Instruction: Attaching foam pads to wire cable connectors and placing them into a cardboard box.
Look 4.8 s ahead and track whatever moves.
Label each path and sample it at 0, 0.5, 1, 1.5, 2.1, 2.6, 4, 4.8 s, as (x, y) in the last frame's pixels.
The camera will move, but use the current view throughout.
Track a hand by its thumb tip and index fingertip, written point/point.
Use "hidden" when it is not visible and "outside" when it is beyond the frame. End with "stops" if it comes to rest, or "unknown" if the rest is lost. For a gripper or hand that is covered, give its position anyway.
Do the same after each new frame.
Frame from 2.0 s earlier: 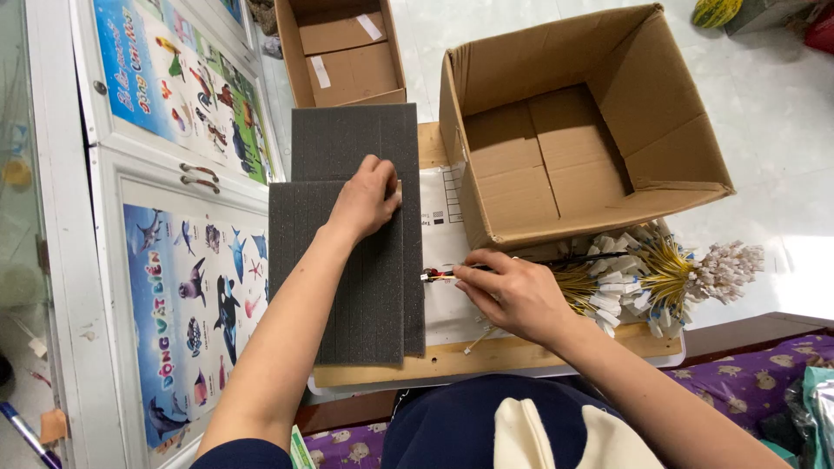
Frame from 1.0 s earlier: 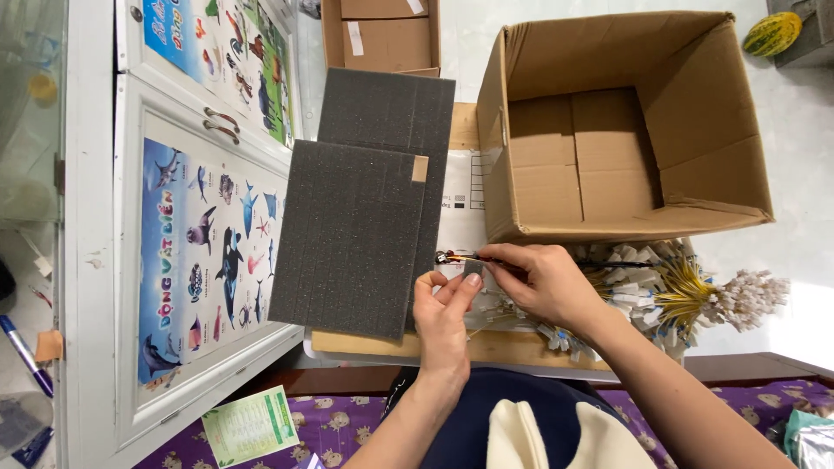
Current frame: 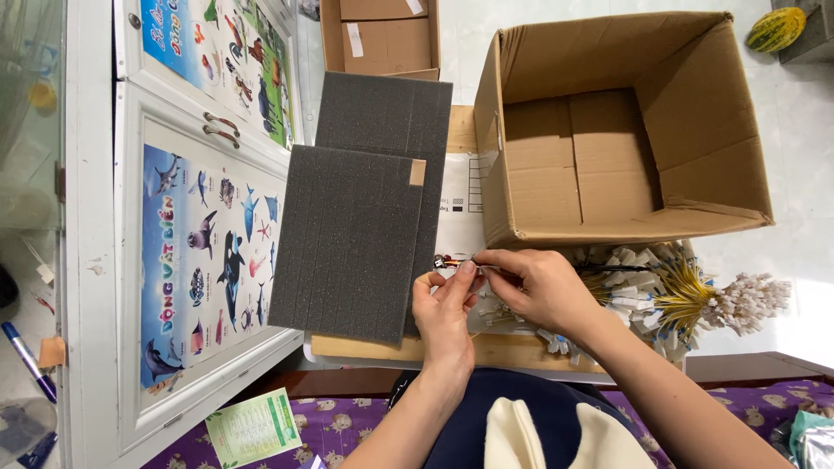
yellow wire with white connectors: (480, 266) (490, 265) (499, 287) (487, 311) (496, 307) (549, 219) (544, 172) (544, 172)
small gray foam pad: (472, 271) (466, 272) (480, 291) (473, 309) (482, 308) (525, 218) (541, 197) (541, 197)
left hand: (465, 266)/(446, 275) (426, 265)/(481, 295) (468, 291)/(489, 288) (443, 266)/(473, 260) (479, 330)/(462, 246) (471, 293)/(463, 259) (443, 261)/(445, 253) (416, 212)/(428, 163)
right hand: (489, 274)/(480, 256) (488, 272)/(485, 262) (503, 295)/(504, 287) (508, 323)/(500, 308) (510, 318)/(513, 308) (555, 232)/(552, 222) (481, 267)/(482, 260) (481, 272)/(477, 254)

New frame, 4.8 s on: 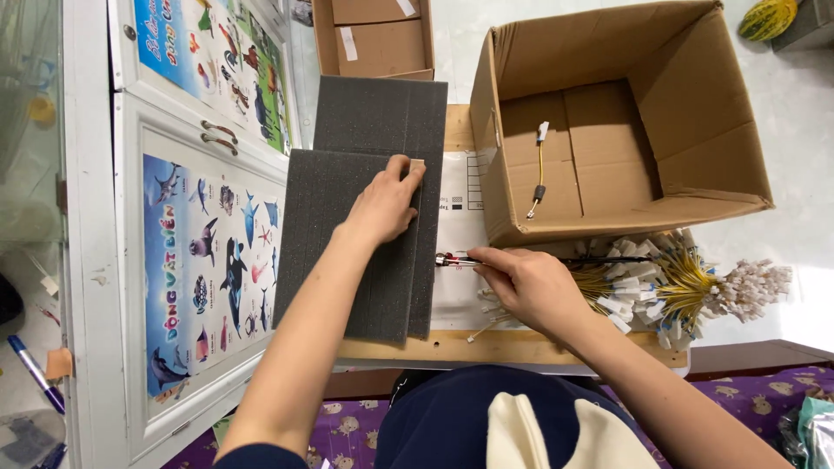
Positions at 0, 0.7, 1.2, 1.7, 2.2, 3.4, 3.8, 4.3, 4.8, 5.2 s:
yellow wire with white connectors: (477, 263) (479, 263) (478, 262) (478, 262) (479, 267) (477, 310) (488, 306) (495, 315) (562, 150) (562, 150)
small gray foam pad: hidden (407, 182) (468, 278) (465, 274) (464, 274) (458, 303) (474, 311) (479, 316) (540, 164) (540, 164)
left hand: (411, 215)/(420, 166) (417, 208)/(398, 185) (459, 292)/(458, 285) (457, 287)/(455, 282) (461, 271)/(456, 273) (423, 277)/(449, 257) (473, 337)/(461, 259) (485, 330)/(471, 268) (395, 230)/(395, 217) (404, 232)/(414, 197)
right hand: (478, 273)/(473, 254) (480, 271)/(474, 251) (482, 272)/(476, 255) (482, 273)/(476, 256) (483, 278)/(475, 259) (490, 324)/(483, 309) (495, 309)/(497, 316) (501, 325)/(495, 335) (555, 300)/(551, 284) (558, 299)/(560, 290)

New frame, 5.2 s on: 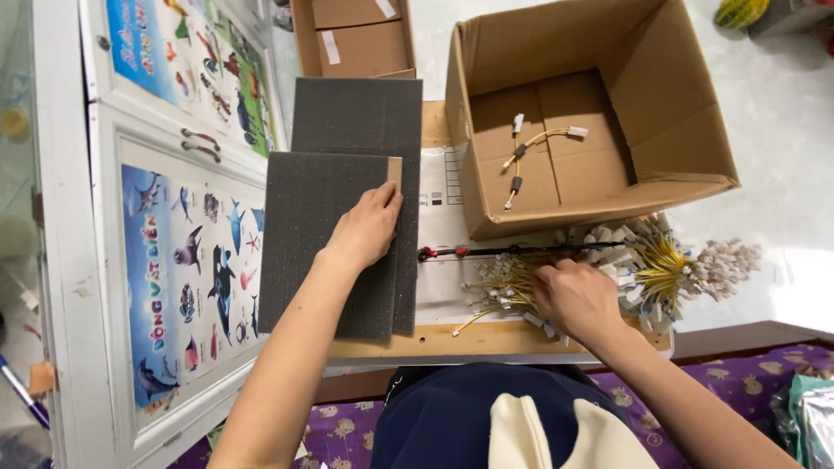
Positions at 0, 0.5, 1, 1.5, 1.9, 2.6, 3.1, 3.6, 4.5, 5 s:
yellow wire with white connectors: hidden (528, 298) (470, 255) (460, 257) (459, 257) (463, 258) (466, 264) (464, 284) (473, 292) (474, 289)
small gray foam pad: hidden hidden (369, 213) (405, 261) (452, 268) (457, 268) (449, 259) (447, 287) (450, 292) (456, 294)
left hand: (387, 228)/(396, 192) (395, 232)/(387, 208) (366, 225)/(355, 228) (388, 279)/(389, 269) (437, 285)/(437, 277) (444, 264)/(448, 269) (370, 263)/(454, 270) (446, 300)/(430, 250) (424, 294)/(447, 277) (444, 321)/(424, 242)
right hand: (541, 288)/(544, 280) (520, 286)/(519, 290) (478, 262)/(478, 256) (453, 266)/(452, 256) (461, 270)/(454, 252) (465, 270)/(463, 254) (468, 277)/(468, 265) (462, 297)/(462, 286) (471, 310)/(461, 296) (468, 297)/(476, 295)

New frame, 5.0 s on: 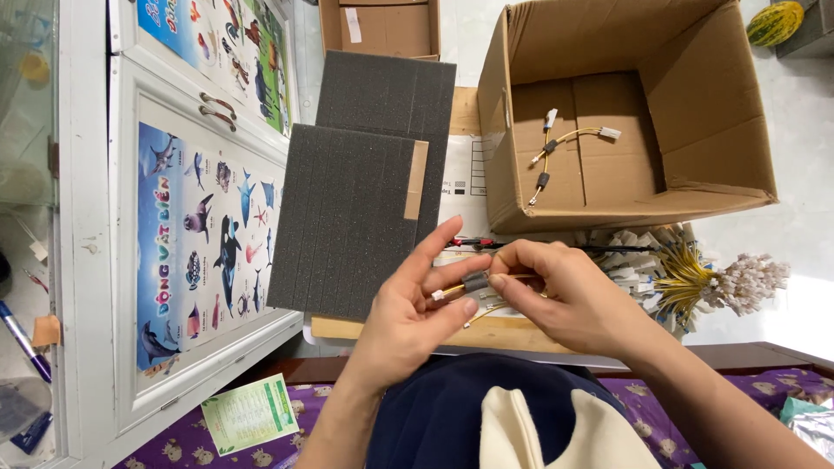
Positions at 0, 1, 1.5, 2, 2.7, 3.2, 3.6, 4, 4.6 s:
yellow wire with white connectors: (495, 278) (597, 102) stops
yellow wire with white connectors: hidden (461, 259) (475, 244) (479, 246) (485, 243) (485, 241) (487, 243) (486, 242) (480, 246)
small gray foam pad: (476, 281) (580, 115) stops
left hand: (472, 303)/(455, 223) (451, 280)/(445, 268) (419, 226)/(420, 222) (400, 246)/(408, 222) (461, 268)/(457, 261) (463, 263)/(459, 259) (465, 266)/(459, 264) (462, 261)/(455, 260) (467, 247)/(457, 250)
right hand: (494, 282)/(501, 282) (475, 286)/(454, 253) (481, 255)/(478, 245) (480, 253)/(481, 238) (491, 246)/(485, 233) (492, 248)/(484, 235) (495, 247)/(485, 235) (492, 249)/(485, 237) (486, 254)/(480, 242)

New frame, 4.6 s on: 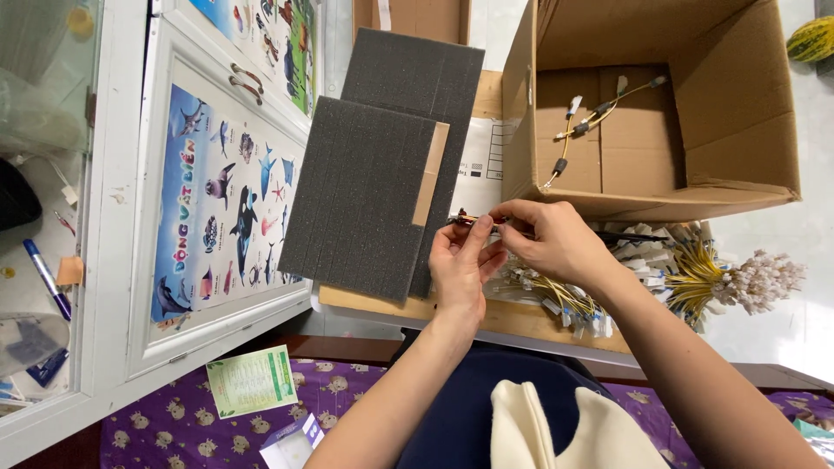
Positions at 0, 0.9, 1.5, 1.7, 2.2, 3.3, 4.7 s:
yellow wire with white connectors: (495, 225) (504, 219) (511, 229) (507, 234) (519, 232) (580, 135) (580, 135)
small gray foam pad: (483, 232) (484, 221) (487, 231) (485, 231) (496, 235) (552, 145) (552, 145)
left hand: (483, 219)/(471, 224) (462, 224)/(499, 240) (496, 241)/(490, 195) (472, 221)/(483, 199) (505, 252)/(490, 180) (425, 250)/(428, 231) (411, 229)/(404, 208)
right hand: (502, 227)/(496, 217) (510, 218)/(510, 217) (513, 228)/(512, 229) (520, 240)/(514, 228) (519, 233)/(518, 241) (558, 268)/(562, 261) (475, 214)/(476, 200)

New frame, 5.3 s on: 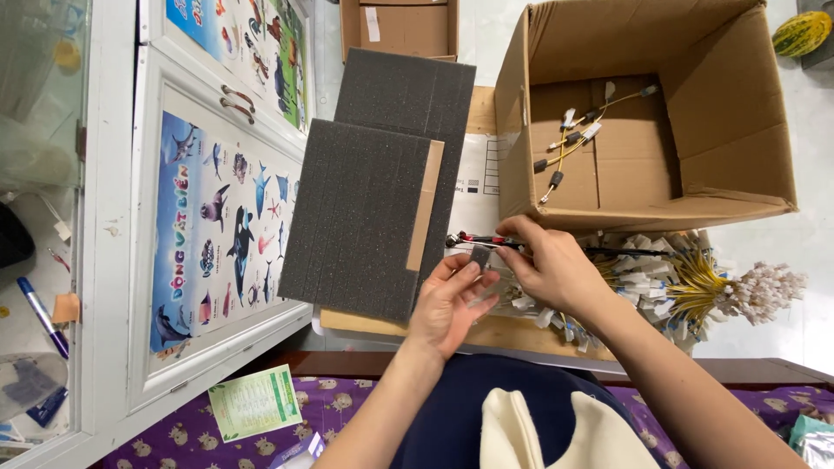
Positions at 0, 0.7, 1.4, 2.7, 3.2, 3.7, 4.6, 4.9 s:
yellow wire with white connectors: (498, 244) (500, 244) (502, 245) (501, 272) (508, 272) (552, 234) (572, 140) (572, 140)
yellow wire with white connectors: hidden hidden hidden hidden hidden hidden (510, 285) (500, 238)
small gray foam pad: (480, 257) (482, 252) (484, 251) (480, 270) (488, 276) (560, 203) (558, 119) (558, 119)
left hand: (472, 271)/(469, 261) (477, 262)/(473, 260) (480, 259)/(475, 257) (477, 269)/(479, 234) (491, 295)/(481, 227) (476, 273)/(476, 265) (502, 292)/(497, 288) (430, 240)/(423, 232)
right hand: (500, 251)/(503, 230) (502, 251)/(504, 233) (503, 251)/(506, 232) (513, 277)/(506, 265) (507, 270)/(504, 279) (563, 231)/(548, 220) (514, 292)/(507, 274) (508, 246)/(500, 232)

